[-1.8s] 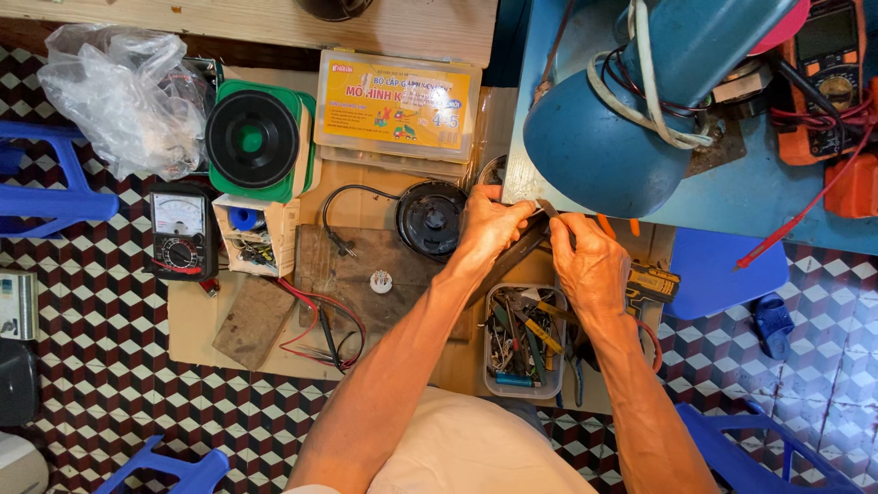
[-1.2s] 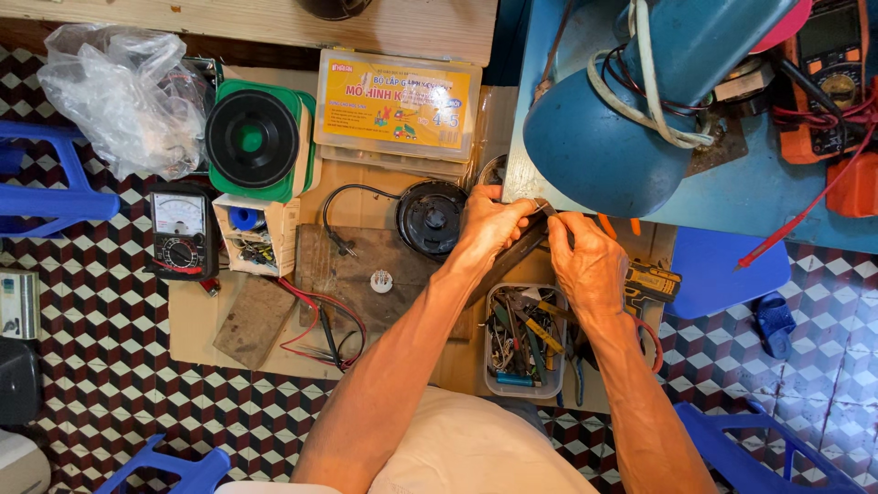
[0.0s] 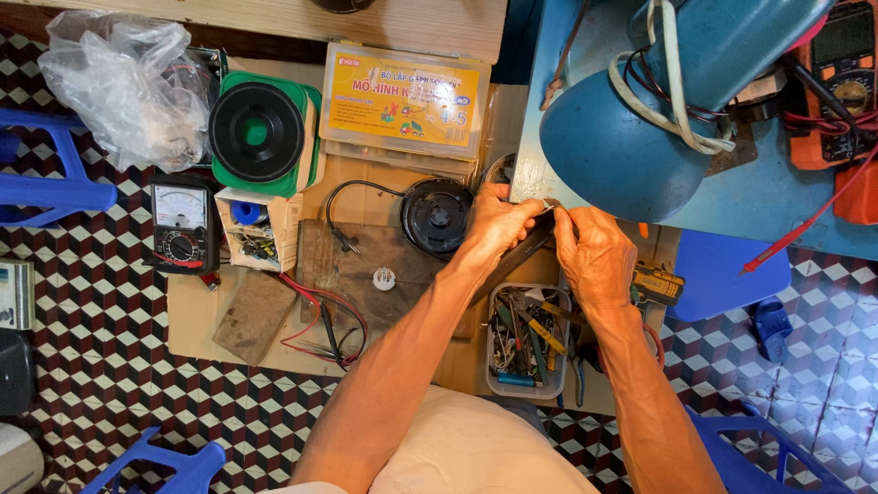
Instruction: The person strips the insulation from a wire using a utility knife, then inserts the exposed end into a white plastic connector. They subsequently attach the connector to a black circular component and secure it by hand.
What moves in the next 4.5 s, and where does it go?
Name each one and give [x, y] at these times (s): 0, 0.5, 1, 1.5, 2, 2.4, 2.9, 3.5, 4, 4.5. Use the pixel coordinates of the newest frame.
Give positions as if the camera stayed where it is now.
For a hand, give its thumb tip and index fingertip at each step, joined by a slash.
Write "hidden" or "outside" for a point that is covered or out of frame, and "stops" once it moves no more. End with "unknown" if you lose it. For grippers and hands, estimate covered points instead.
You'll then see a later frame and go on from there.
black electrical wire: [545, 209] [544, 208] [545, 209] [538, 210] [537, 216] [523, 204] [517, 206] [520, 200] stops
left hand: [541, 204]/[511, 192] [539, 204]/[512, 192] [542, 205]/[514, 194] [538, 213]/[516, 212] [544, 228]/[534, 215] [519, 214]/[513, 198] [512, 209]/[515, 212] [523, 205]/[523, 213] stops

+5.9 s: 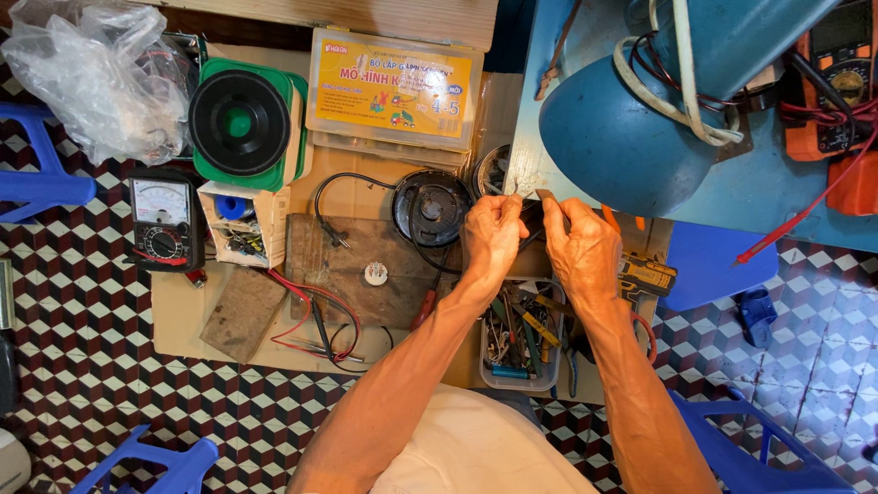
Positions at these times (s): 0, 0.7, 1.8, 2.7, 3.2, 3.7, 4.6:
green utility knife: [545, 195] [543, 196] [543, 196] [546, 193] [554, 190] [548, 188] [588, 262]
black electrical wire: [519, 193] [520, 194] [519, 195] [514, 192] [516, 192] [515, 191] [541, 220]
left hand: [518, 196]/[517, 206] [518, 197]/[517, 206] [518, 197]/[517, 207] [528, 190]/[516, 204] [528, 190]/[518, 208] [528, 192]/[515, 206] [546, 229]/[538, 235]
right hand: [550, 201]/[560, 218] [548, 204]/[556, 218] [547, 202]/[554, 217] [549, 198]/[560, 221] [552, 195]/[560, 215] [550, 194]/[557, 213] [544, 248]/[550, 218]

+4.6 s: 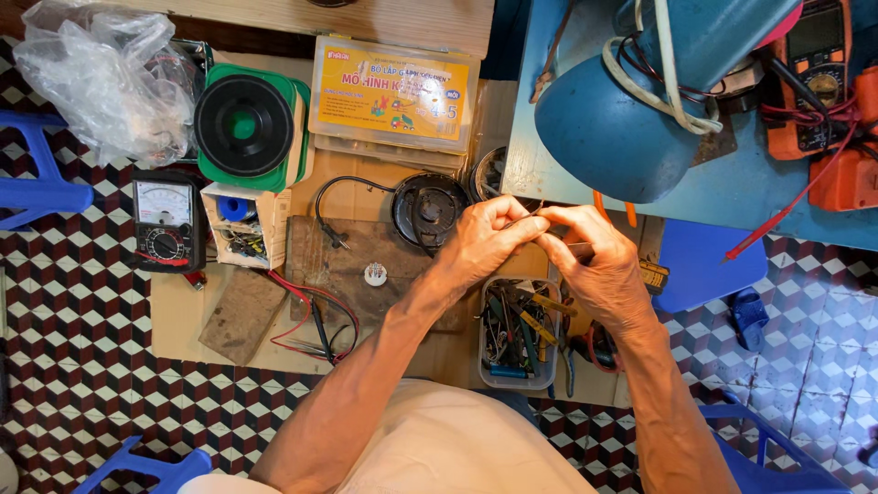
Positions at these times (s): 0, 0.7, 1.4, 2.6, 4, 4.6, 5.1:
green utility knife: [582, 251] [598, 290] [532, 407] [580, 295] [606, 251] [608, 301] [605, 262]
black electrical wire: [535, 214] [543, 213] [539, 197] [552, 206] [552, 218] [563, 226] [554, 235]
left hand: [540, 222]/[533, 229] [545, 224]/[541, 226] [537, 209]/[533, 208] [548, 215]/[549, 214] [547, 222]/[542, 238] [554, 237]/[546, 235] [549, 232]/[545, 255]
right hand: [539, 239]/[544, 210] [567, 225]/[557, 231] [536, 336]/[510, 344] [589, 228]/[560, 210] [567, 230]/[571, 227] [582, 232]/[571, 238] [563, 250]/[568, 232]

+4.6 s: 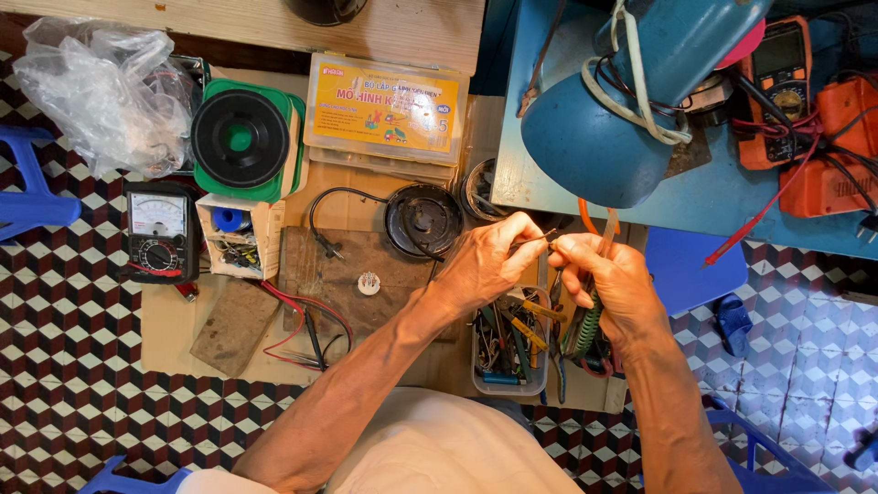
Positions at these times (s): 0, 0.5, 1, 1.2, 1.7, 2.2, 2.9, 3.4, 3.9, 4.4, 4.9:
green utility knife: [593, 305] [589, 267] [594, 293] [593, 306] [576, 298] [560, 307] [568, 306] [567, 307] [571, 305] [596, 298] [599, 297]
black electrical wire: [549, 235] [541, 243] [540, 232] [547, 237] [530, 221] [529, 221] [534, 225] stops
left hand: [541, 245]/[534, 243] [537, 240]/[533, 263] [540, 244]/[528, 249] [545, 249]/[535, 244] [527, 227]/[528, 228] [524, 226]/[527, 234] [528, 228]/[533, 230] [527, 229]/[530, 232] [533, 230]/[533, 230] [529, 228]/[537, 226] [535, 233]/[539, 231]
right hand: [567, 241]/[557, 246] [550, 257]/[554, 240] [559, 248]/[556, 256] [566, 246]/[560, 257] [603, 226]/[563, 220] [554, 253]/[534, 224] [560, 245]/[532, 229] [558, 249]/[531, 230] [563, 243]/[535, 227] [615, 226]/[577, 217] [605, 250]/[580, 230]

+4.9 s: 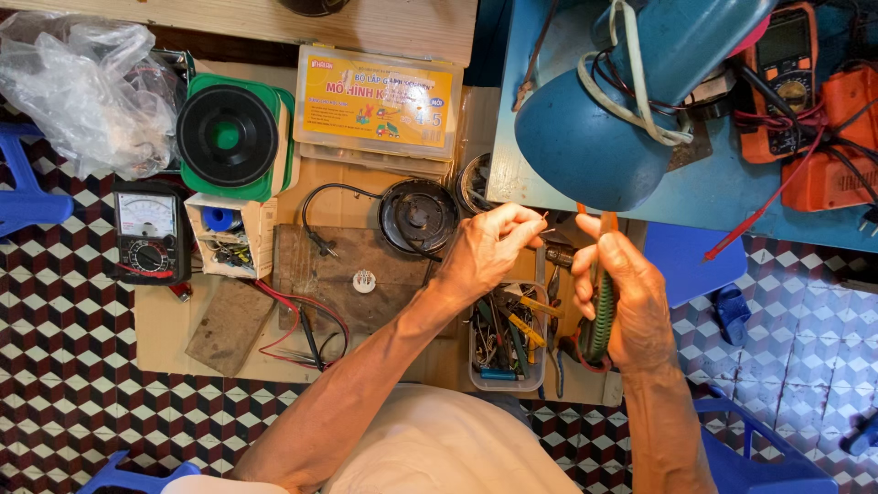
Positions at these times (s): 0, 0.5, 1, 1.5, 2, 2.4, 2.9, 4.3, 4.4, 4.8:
green utility knife: [604, 291] [601, 259] [592, 290] [602, 274] [600, 272] [608, 287] [570, 303] [583, 292] stops
black electrical wire: [543, 218] [558, 240] [555, 243] [557, 243] [553, 248] [559, 242] [553, 231] [559, 220] stops
left hand: [538, 223]/[542, 220] [549, 244]/[552, 237] [550, 243]/[547, 238] [547, 245]/[542, 238] [545, 246]/[542, 239] [548, 243]/[544, 238] [539, 242]/[546, 237] [547, 224]/[552, 224] [547, 225]/[553, 225] [547, 225]/[547, 227]
right hand: [612, 242]/[585, 220] [560, 250]/[569, 238] [567, 246]/[563, 252] [571, 252]/[578, 230] [562, 252]/[564, 253] [584, 255]/[585, 234] [571, 264]/[557, 231] [587, 243]/[559, 222] [591, 239]/[560, 225] [586, 248]/[559, 220]

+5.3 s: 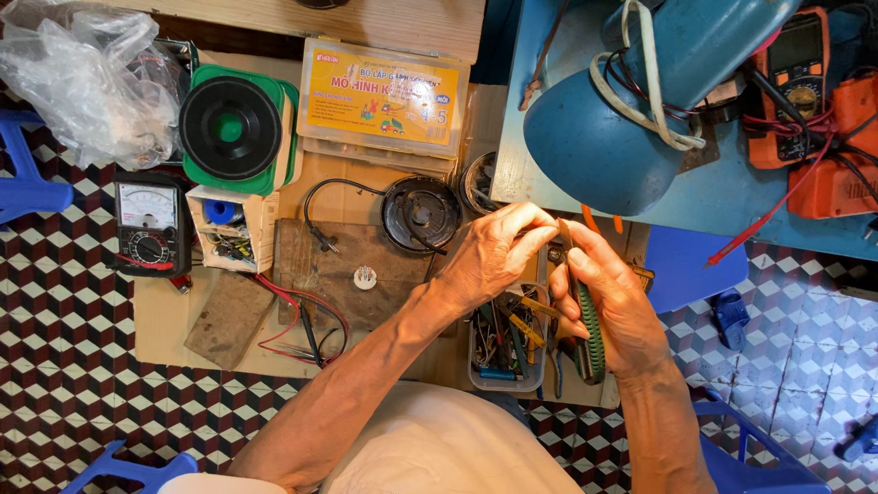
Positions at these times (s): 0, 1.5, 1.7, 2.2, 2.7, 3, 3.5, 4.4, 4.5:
green utility knife: [583, 301] [602, 296] [615, 290] [594, 259] [604, 293] [610, 269] [610, 262] [575, 299] [571, 300]
black electrical wire: [558, 225] [559, 232] [559, 230] [561, 238] [564, 243] [563, 241] [564, 243] [550, 220] [550, 221]
left hand: [549, 231]/[548, 225] [550, 236]/[546, 231] [546, 238]/[551, 233] [539, 255]/[551, 236] [553, 244]/[550, 240] [545, 243]/[552, 236] [552, 245]/[553, 237] [542, 226]/[538, 224] [544, 224]/[538, 224]
right hand: [582, 254]/[559, 224] [607, 253]/[593, 221] [596, 253]/[595, 234] [561, 248]/[575, 236] [584, 240]/[573, 248] [574, 250]/[583, 233] [573, 241]/[575, 242] [574, 251]/[551, 221] [566, 250]/[546, 220]

